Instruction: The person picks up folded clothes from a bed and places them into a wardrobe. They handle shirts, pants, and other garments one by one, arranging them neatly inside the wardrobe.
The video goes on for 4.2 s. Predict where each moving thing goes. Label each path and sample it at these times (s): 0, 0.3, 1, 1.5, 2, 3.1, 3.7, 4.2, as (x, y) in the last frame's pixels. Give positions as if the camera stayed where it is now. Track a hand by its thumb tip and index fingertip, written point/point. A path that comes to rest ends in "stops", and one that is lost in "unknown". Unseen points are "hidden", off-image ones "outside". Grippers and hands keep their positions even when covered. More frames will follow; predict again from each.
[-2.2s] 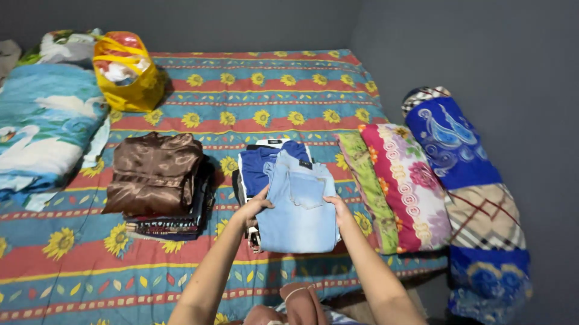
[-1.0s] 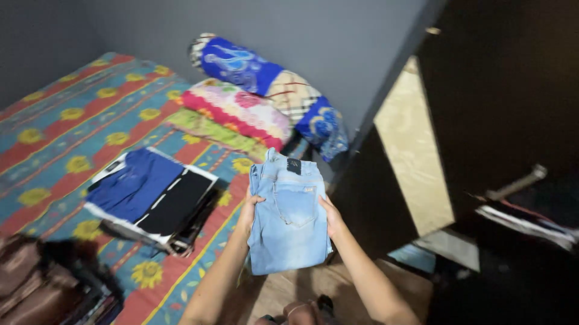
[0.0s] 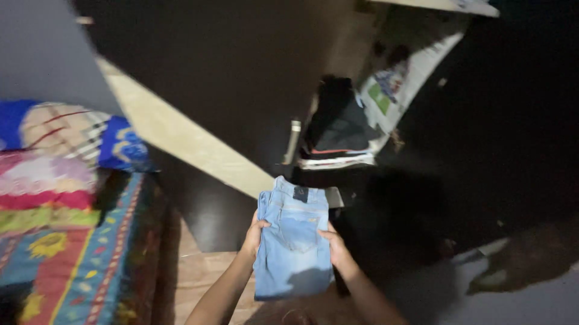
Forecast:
folded light blue jeans: (292, 241) (343, 214) (370, 109) (351, 109) (344, 117) (343, 113) (341, 110) (338, 111)
left hand: (268, 225)/(266, 204) (324, 195)/(317, 175) (353, 93)/(349, 88) (329, 96)/(329, 94) (336, 76)/(324, 70) (337, 92)/(336, 92) (339, 126)/(341, 116) (326, 183)/(327, 171)
right hand: (317, 231)/(316, 215) (365, 208)/(369, 194) (394, 100)/(400, 87) (369, 94)/(371, 82) (350, 100)/(354, 90) (342, 92)/(342, 89) (354, 127)/(353, 116) (331, 174)/(326, 162)

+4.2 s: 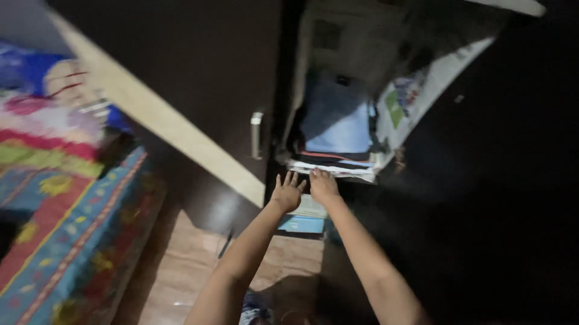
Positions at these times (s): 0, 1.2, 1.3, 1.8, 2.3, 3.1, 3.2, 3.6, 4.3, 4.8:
left hand: (298, 195)/(305, 181) outside outside outside outside outside outside outside outside outside
right hand: (312, 186)/(311, 172) (56, 283)/(35, 274) (48, 281)/(30, 274) (11, 267)/(8, 262) outside outside outside outside outside outside

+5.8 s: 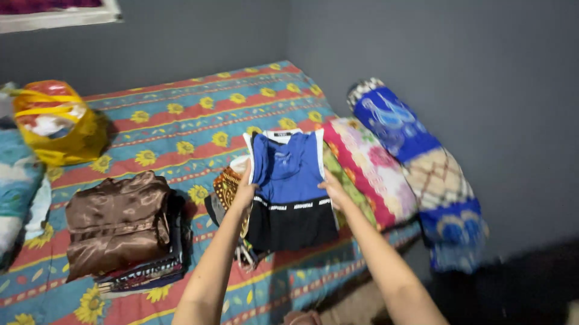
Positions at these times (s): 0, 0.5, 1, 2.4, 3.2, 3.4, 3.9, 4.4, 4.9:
folded blue and black T-shirt bundle: (289, 190) (332, 268) outside outside outside outside outside outside outside
left hand: (258, 187)/(250, 157) (304, 241)/(310, 203) outside/(432, 301) outside outside outside outside outside outside
right hand: (314, 185)/(317, 161) (362, 270)/(376, 242) outside outside outside outside outside outside outside

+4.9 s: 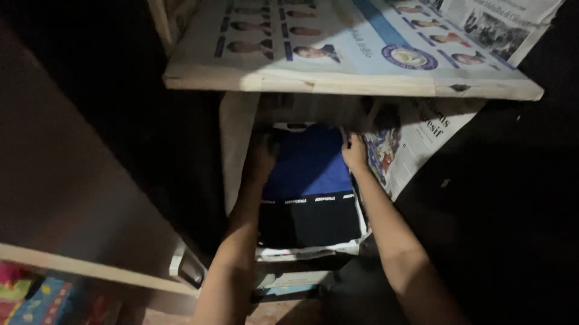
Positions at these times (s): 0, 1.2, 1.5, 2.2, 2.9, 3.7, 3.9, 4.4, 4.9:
folded blue and black T-shirt bundle: (307, 186) (299, 195) (301, 196) (301, 189) (295, 203) (307, 222) (307, 222) hidden hidden
left hand: (277, 145)/(268, 132) (304, 192)/(298, 174) (301, 210)/(295, 193) (301, 234)/(299, 200) (285, 265)/(281, 220) outside/(208, 319) outside outside outside
right hand: (346, 143)/(348, 137) (308, 181)/(306, 164) (312, 185)/(313, 171) (318, 229)/(313, 206) (322, 256)/(317, 219) outside/(225, 301) outside outside outside

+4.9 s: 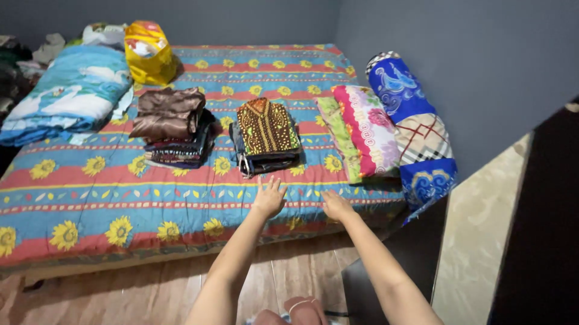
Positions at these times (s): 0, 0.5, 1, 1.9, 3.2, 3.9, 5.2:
folded brown batik shirt: (268, 128) (268, 128) (268, 128) (273, 132) (274, 123) (275, 123) (321, 149)
left hand: (286, 202)/(287, 187) (272, 181)/(269, 168) (258, 149)/(254, 143) (262, 147)/(251, 149) (253, 119)/(253, 139) (259, 122)/(258, 123) (300, 136)/(308, 132)
right hand: (323, 205)/(321, 191) (308, 183)/(305, 171) (296, 148)/(295, 139) (298, 146)/(303, 145) (295, 106)/(296, 121) (289, 114)/(295, 111) (341, 164)/(356, 158)

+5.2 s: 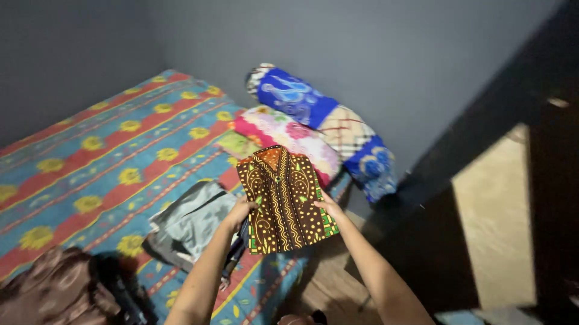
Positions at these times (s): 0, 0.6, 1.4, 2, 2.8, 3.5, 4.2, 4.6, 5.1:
folded brown batik shirt: (285, 200) (358, 252) outside outside outside outside outside outside outside
left hand: (260, 205)/(261, 194) (330, 243)/(334, 235) outside outside outside outside outside outside outside
right hand: (312, 200)/(316, 184) (386, 264)/(394, 246) outside outside outside outside outside outside outside

